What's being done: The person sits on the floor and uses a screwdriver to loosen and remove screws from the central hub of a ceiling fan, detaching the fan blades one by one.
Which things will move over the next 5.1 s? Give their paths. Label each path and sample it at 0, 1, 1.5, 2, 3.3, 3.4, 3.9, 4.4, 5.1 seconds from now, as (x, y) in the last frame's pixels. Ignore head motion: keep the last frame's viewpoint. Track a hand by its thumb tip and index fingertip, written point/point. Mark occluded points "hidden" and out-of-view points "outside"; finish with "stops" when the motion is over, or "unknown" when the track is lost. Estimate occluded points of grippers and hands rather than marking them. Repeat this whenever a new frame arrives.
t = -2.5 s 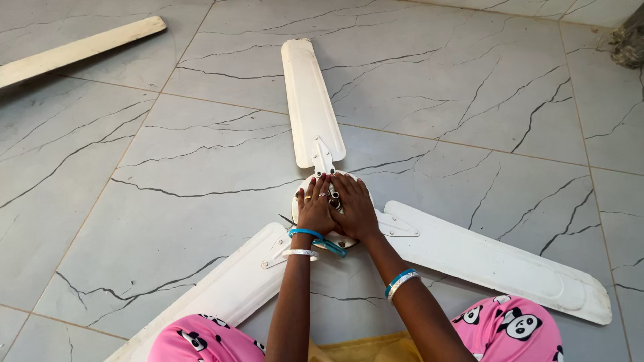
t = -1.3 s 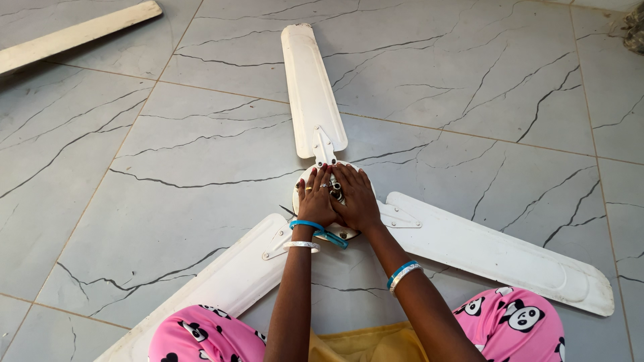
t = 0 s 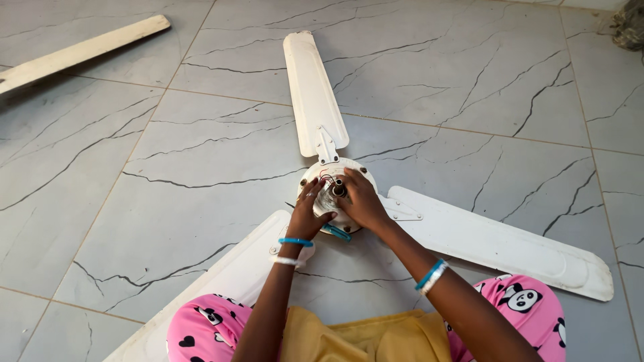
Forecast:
teal-handled screwdriver: (329, 229) (368, 181) (389, 163) (386, 159) (383, 151) stops
left hand: (336, 216)/(324, 179) (331, 197)/(314, 177) (352, 186)/(325, 169) (351, 186)/(322, 171) (344, 185)/(322, 170) stops
right hand: (338, 199)/(339, 176) (378, 172)/(380, 165) (392, 156)/(401, 145) (390, 152)/(401, 143) (391, 155)/(395, 138) (384, 159)/(391, 139) (380, 160)/(387, 141) (382, 158)/(390, 139) (384, 156)/(388, 140)

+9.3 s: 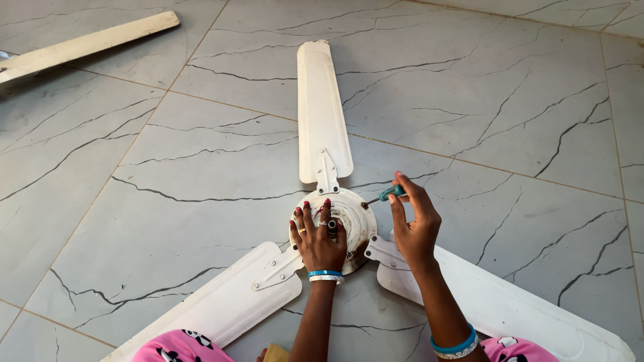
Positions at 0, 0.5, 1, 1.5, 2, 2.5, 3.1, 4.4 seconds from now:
teal-handled screwdriver: (384, 195) (354, 200) (311, 201) (307, 197) (309, 197) (310, 195) (300, 198) (299, 203)
left hand: (337, 223)/(327, 201) (339, 226)/(316, 201) (330, 257)/(296, 225) stops
right hand: (389, 196)/(398, 176) (364, 196)/(370, 177) (315, 190)/(315, 171) (309, 188)/(308, 170) (309, 187)/(309, 169) (300, 196)/(306, 175) (299, 191)/(293, 177) (293, 202)/(292, 187)

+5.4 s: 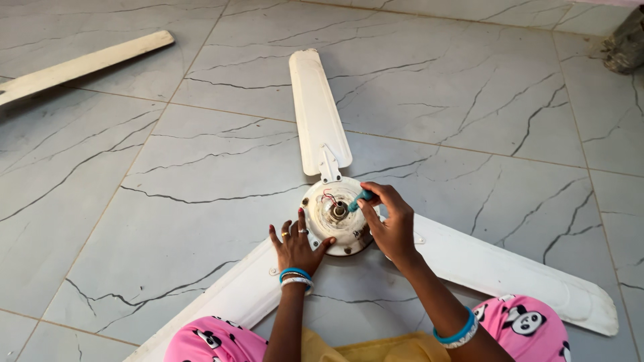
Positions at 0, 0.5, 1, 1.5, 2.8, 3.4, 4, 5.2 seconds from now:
teal-handled screwdriver: (354, 205) (365, 231) (365, 233) (365, 234) (365, 237) (399, 216) (401, 210) (401, 208)
left hand: (337, 239)/(297, 210) (336, 238)/(296, 207) (335, 237)/(297, 207) (336, 237)/(297, 207) (336, 238)/(297, 208) (337, 231)/(302, 200) (368, 212)/(329, 200) (363, 206)/(327, 190)
right hand: (360, 202)/(364, 184) (369, 227)/(374, 210) (364, 234)/(367, 217) (365, 239)/(367, 218) (361, 244)/(363, 225) (401, 218)/(408, 200) (401, 209)/(404, 192) (403, 210)/(407, 194)

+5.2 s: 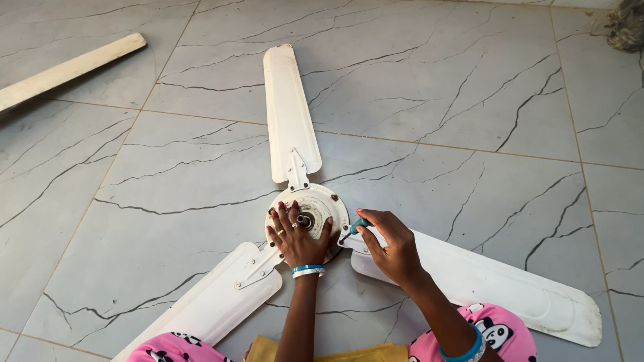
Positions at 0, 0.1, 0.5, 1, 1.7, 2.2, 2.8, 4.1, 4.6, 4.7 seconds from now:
teal-handled screwdriver: (355, 227) (355, 228) (351, 233) (347, 236) (354, 232) (355, 234) (368, 220) (365, 189) (351, 185) (351, 184)
right hand: (358, 229)/(360, 213) (358, 230)/(360, 213) (346, 239)/(349, 221) (342, 243)/(344, 225) (346, 236)/(358, 220) (343, 242)/(357, 224) (362, 223)/(371, 203) (373, 187)/(377, 170) (354, 183)/(356, 166) (354, 182)/(356, 166)

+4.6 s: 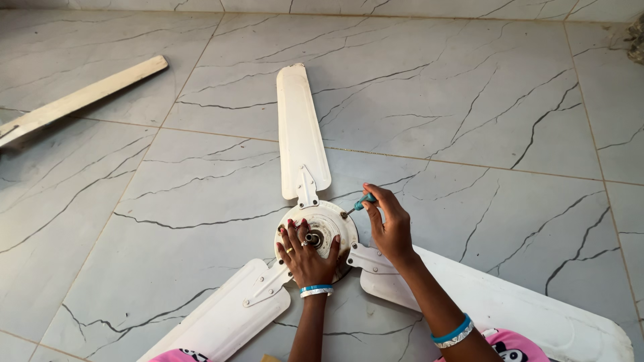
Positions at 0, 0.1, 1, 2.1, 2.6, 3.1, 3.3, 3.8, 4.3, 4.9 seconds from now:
right hand: (363, 203)/(365, 186) (363, 202)/(365, 185) (365, 202)/(369, 182) (359, 207)/(364, 192) (357, 209)/(359, 193) (353, 211)/(356, 195) (363, 205)/(362, 187) (363, 206)/(361, 188) (365, 205)/(363, 186) (351, 214)/(365, 204)

